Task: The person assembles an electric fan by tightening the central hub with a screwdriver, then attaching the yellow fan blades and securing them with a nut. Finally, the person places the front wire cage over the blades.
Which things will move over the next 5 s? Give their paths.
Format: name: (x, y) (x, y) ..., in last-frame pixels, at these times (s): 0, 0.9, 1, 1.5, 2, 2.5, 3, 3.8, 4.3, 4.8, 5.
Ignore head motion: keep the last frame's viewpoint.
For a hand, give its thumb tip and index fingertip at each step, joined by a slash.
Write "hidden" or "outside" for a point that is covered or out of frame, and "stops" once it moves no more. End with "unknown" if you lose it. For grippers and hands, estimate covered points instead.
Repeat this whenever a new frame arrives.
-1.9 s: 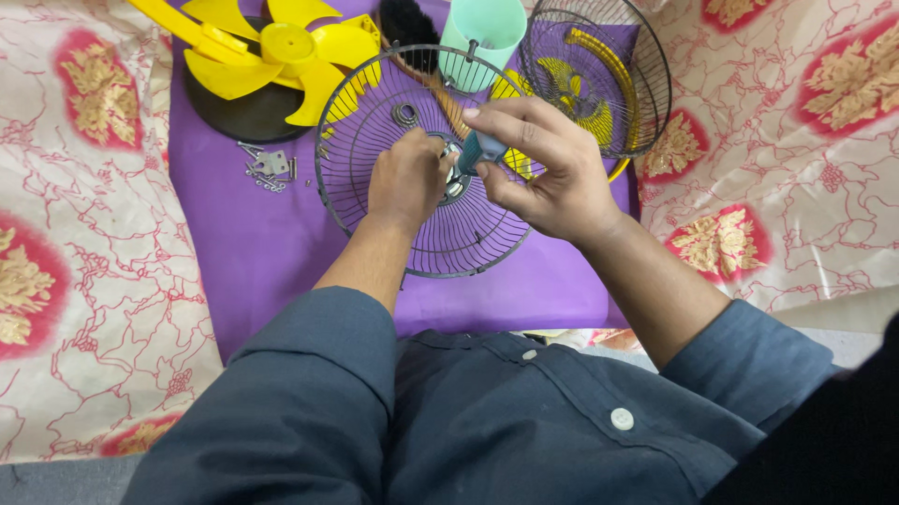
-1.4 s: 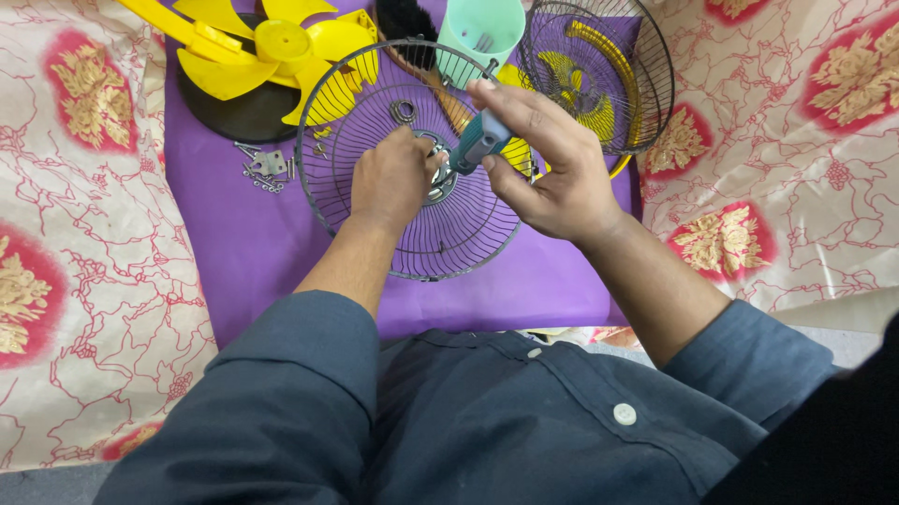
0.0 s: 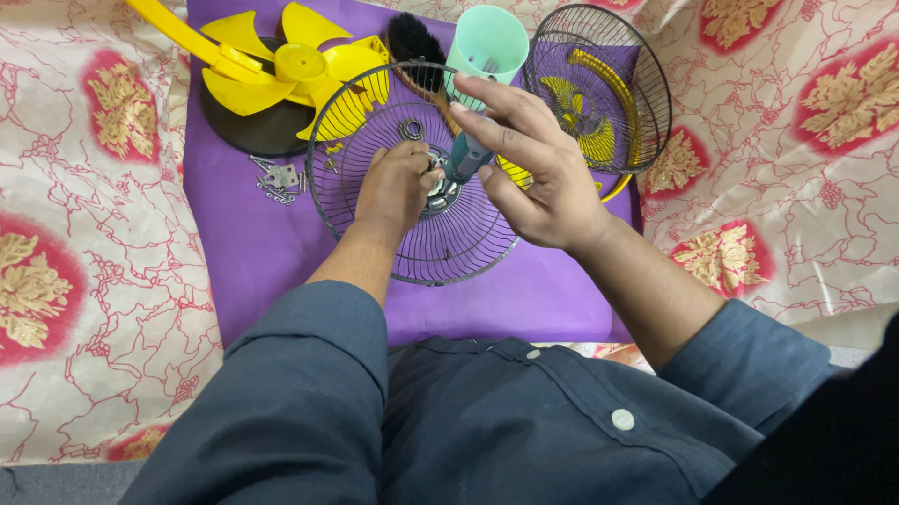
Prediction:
teal-handled screwdriver: (465, 157) (476, 149) (475, 152) (474, 156) (477, 156) (480, 149) (530, 123) (429, 144) (469, 125) (481, 123) (478, 125)
black wire fan cage with motor hub: (427, 180) (426, 181) (426, 181) (425, 179) (424, 179) (425, 178) (427, 184) (406, 179) stops
small flat metal bracket: (281, 175) (281, 175) (281, 175) (281, 175) (281, 175) (281, 175) (281, 175) (281, 175) (281, 175) (264, 176) (256, 176)
left hand: (439, 174)/(430, 172) (439, 174)/(427, 175) (439, 174)/(427, 175) (437, 173)/(428, 170) (435, 173)/(425, 170) (436, 172)/(426, 171) (414, 174)/(413, 152) (248, 212)/(243, 200) (280, 211)/(275, 191) (232, 166)/(228, 165) (218, 154)/(222, 161)
right hand: (490, 172)/(462, 119) (485, 150)/(483, 105) (480, 152)/(476, 103) (476, 168)/(470, 120) (489, 170)/(483, 114) (493, 155)/(484, 89) (614, 70)/(597, 89) (461, 176)/(431, 167) (457, 159)/(453, 149) (464, 152)/(461, 144) (461, 146)/(461, 149)

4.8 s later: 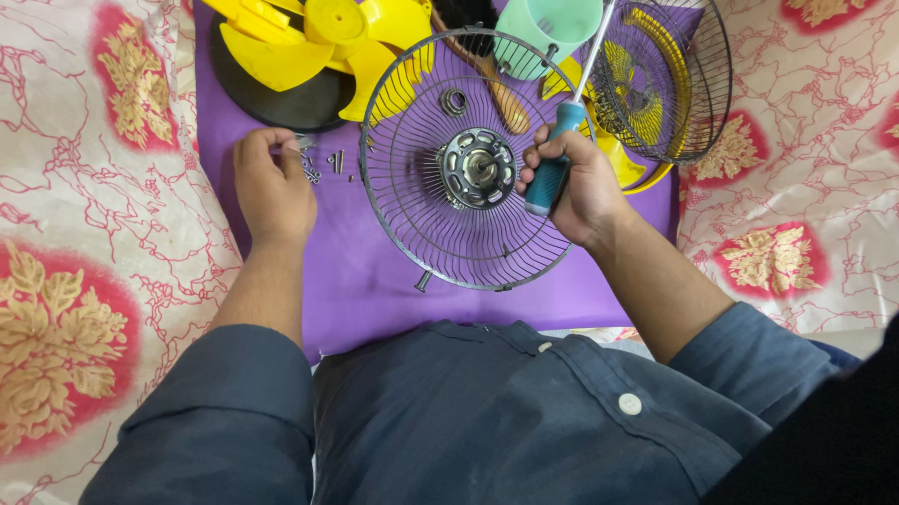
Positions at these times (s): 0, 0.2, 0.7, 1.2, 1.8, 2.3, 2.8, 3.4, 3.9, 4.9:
teal-handled screwdriver: (569, 118) (565, 119) (564, 121) (567, 133) (578, 126) (578, 126) (577, 124) (574, 127) (558, 127) (611, 89)
small flat metal bracket: (318, 152) (313, 152) hidden hidden (289, 152) (321, 163) (356, 178) stops
small screw: hidden hidden hidden hidden hidden hidden (247, 144) (283, 140) (415, 108) (488, 126)
left hand: (292, 141)/(287, 139) (280, 128)/(282, 135) (309, 144)/(309, 129) (315, 153)/(316, 143) (352, 166)/(362, 165) (314, 190)/(320, 147) (253, 147)/(229, 127) (288, 149)/(265, 128) (404, 120)/(407, 102) (485, 133)/(482, 102)
right hand: (547, 148)/(543, 138) (544, 141)/(540, 143) (539, 141)/(538, 145) (542, 153)/(541, 155) (551, 144)/(549, 146) (552, 143)/(550, 145) (552, 143)/(549, 144) (550, 144)/(547, 145) (570, 145)/(549, 149) (565, 108)/(574, 111)

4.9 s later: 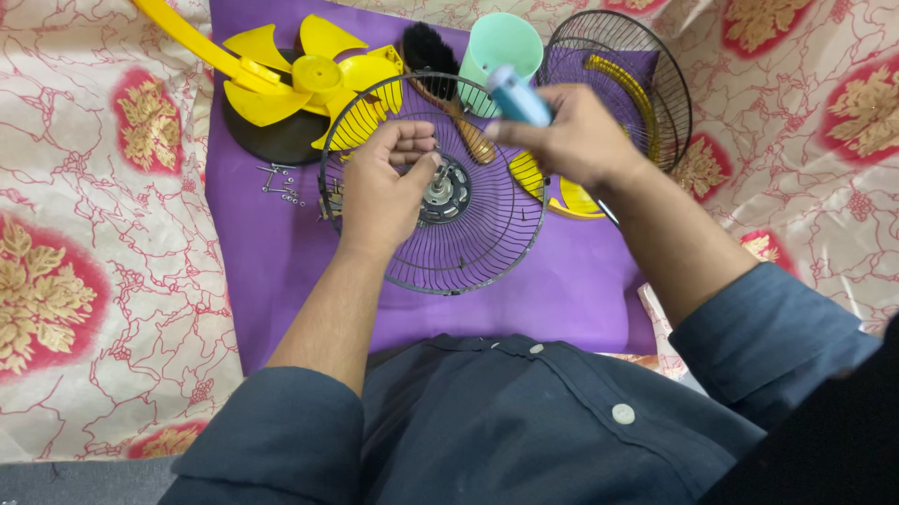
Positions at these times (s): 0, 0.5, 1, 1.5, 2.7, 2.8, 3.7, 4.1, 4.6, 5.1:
teal-handled screwdriver: (534, 115) (500, 139) (510, 136) (486, 137) (501, 152) (497, 153) (467, 148) (457, 154) (467, 150) (470, 154)
small screw: (437, 153) (454, 162) (469, 156) hidden hidden hidden hidden hidden hidden hidden
left hand: (434, 159)/(430, 134) (450, 163)/(448, 126) (317, 114)/(295, 101) (340, 179)/(385, 169) (362, 174)/(415, 172) (358, 173)/(413, 174) (321, 178)/(394, 198) (322, 200)/(392, 204) (334, 202)/(385, 202) (335, 198)/(385, 205)
right hand: (496, 132)/(509, 136) (465, 159)/(467, 146) (476, 158)/(482, 141) (462, 159)/(472, 148) (474, 164)/(482, 151) (471, 164)/(477, 153) (448, 164)/(464, 144) (441, 168)/(452, 140) (450, 168)/(460, 156) (452, 174)/(460, 165)

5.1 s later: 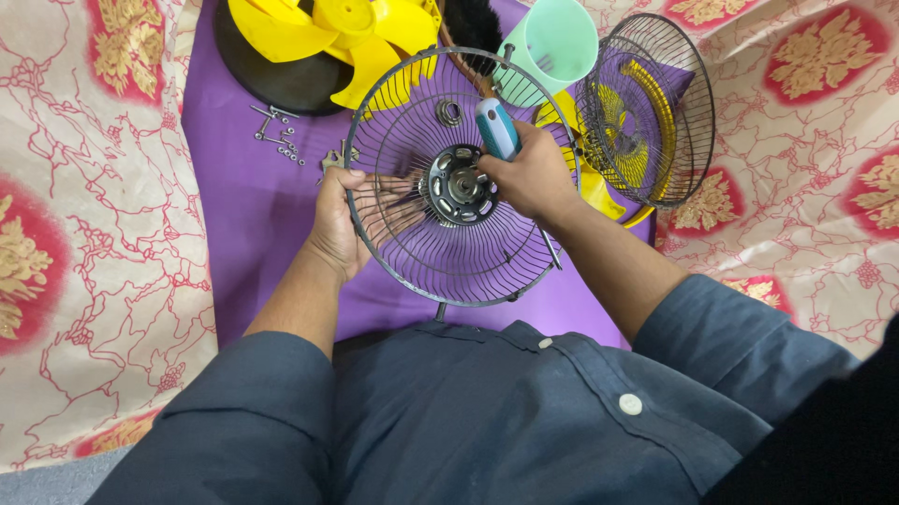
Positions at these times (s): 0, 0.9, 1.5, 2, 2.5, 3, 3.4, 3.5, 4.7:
teal-handled screwdriver: (506, 146) (632, 137) (601, 168) (603, 174) (606, 176) (601, 177) stops
left hand: (355, 168)/(405, 184) (357, 170)/(398, 166) (353, 152)/(392, 169) (345, 149)/(395, 165) (349, 155)/(395, 167) (350, 154)/(395, 169) (356, 147)/(402, 171) (352, 143)/(402, 170) (349, 149)/(397, 179)
right hand: (483, 164)/(491, 156) (605, 132)/(607, 134) (575, 170)/(574, 163) (573, 170)/(580, 162) (579, 162)/(589, 159) (575, 162)/(585, 159) (574, 172)/(581, 169) stops

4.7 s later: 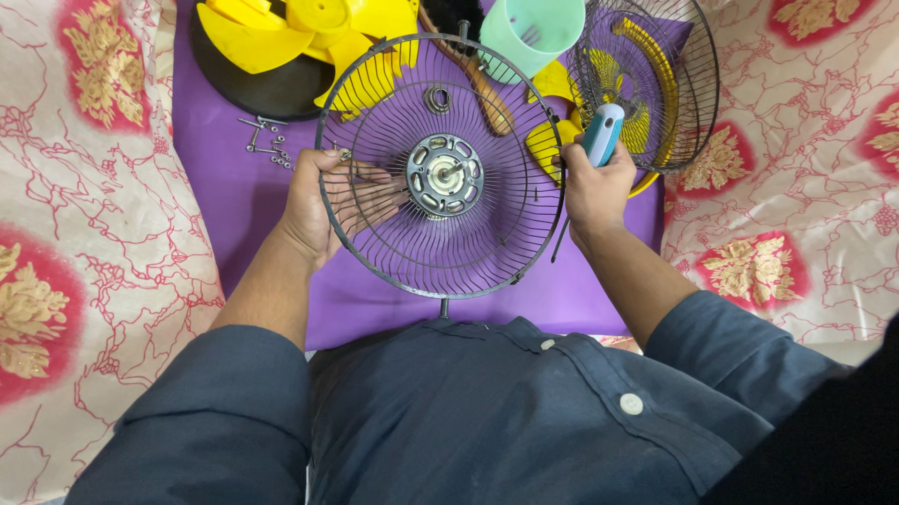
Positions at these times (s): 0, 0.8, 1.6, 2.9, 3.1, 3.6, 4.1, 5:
teal-handled screwdriver: (596, 156) (516, 110) (468, 110) (533, 101) (524, 107) (501, 105) (490, 108) (466, 114)
small screw: hidden hidden (434, 146) (418, 163) (417, 163) (409, 161) (411, 158) hidden
left hand: (331, 148)/(385, 174) (337, 143)/(373, 149) (431, 151)/(431, 132) (407, 166)/(415, 155) (408, 164)/(416, 155) (406, 166)/(403, 131) (406, 164)/(402, 140) (410, 168)/(405, 147)
right hand: (568, 146)/(576, 139) (487, 148)/(496, 125) (447, 148)/(449, 123) (583, 56)/(553, 52) (567, 62)/(543, 58) (522, 76)/(513, 65) (501, 93)/(496, 76) (440, 137)/(455, 102)

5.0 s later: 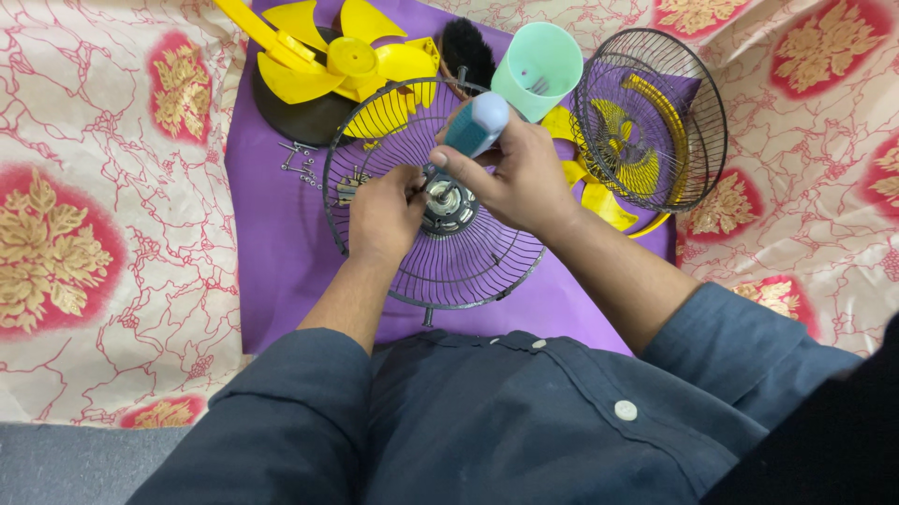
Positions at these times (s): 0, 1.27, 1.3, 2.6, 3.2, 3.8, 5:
teal-handled screwdriver: (462, 140) (458, 140) (459, 141) (455, 154) (450, 165) (437, 175) (452, 160)
left hand: (422, 195)/(418, 177) (420, 196)/(421, 176) (419, 197)/(418, 172) (339, 187)/(351, 161) (336, 184)/(347, 158) (342, 187)/(352, 161) (379, 174)/(365, 118)
right hand: (439, 159)/(454, 131) (431, 158)/(458, 101) (431, 158)/(459, 101) (483, 138)/(475, 79) (455, 169)/(452, 113) (438, 184)/(439, 128) (466, 180)/(460, 111)

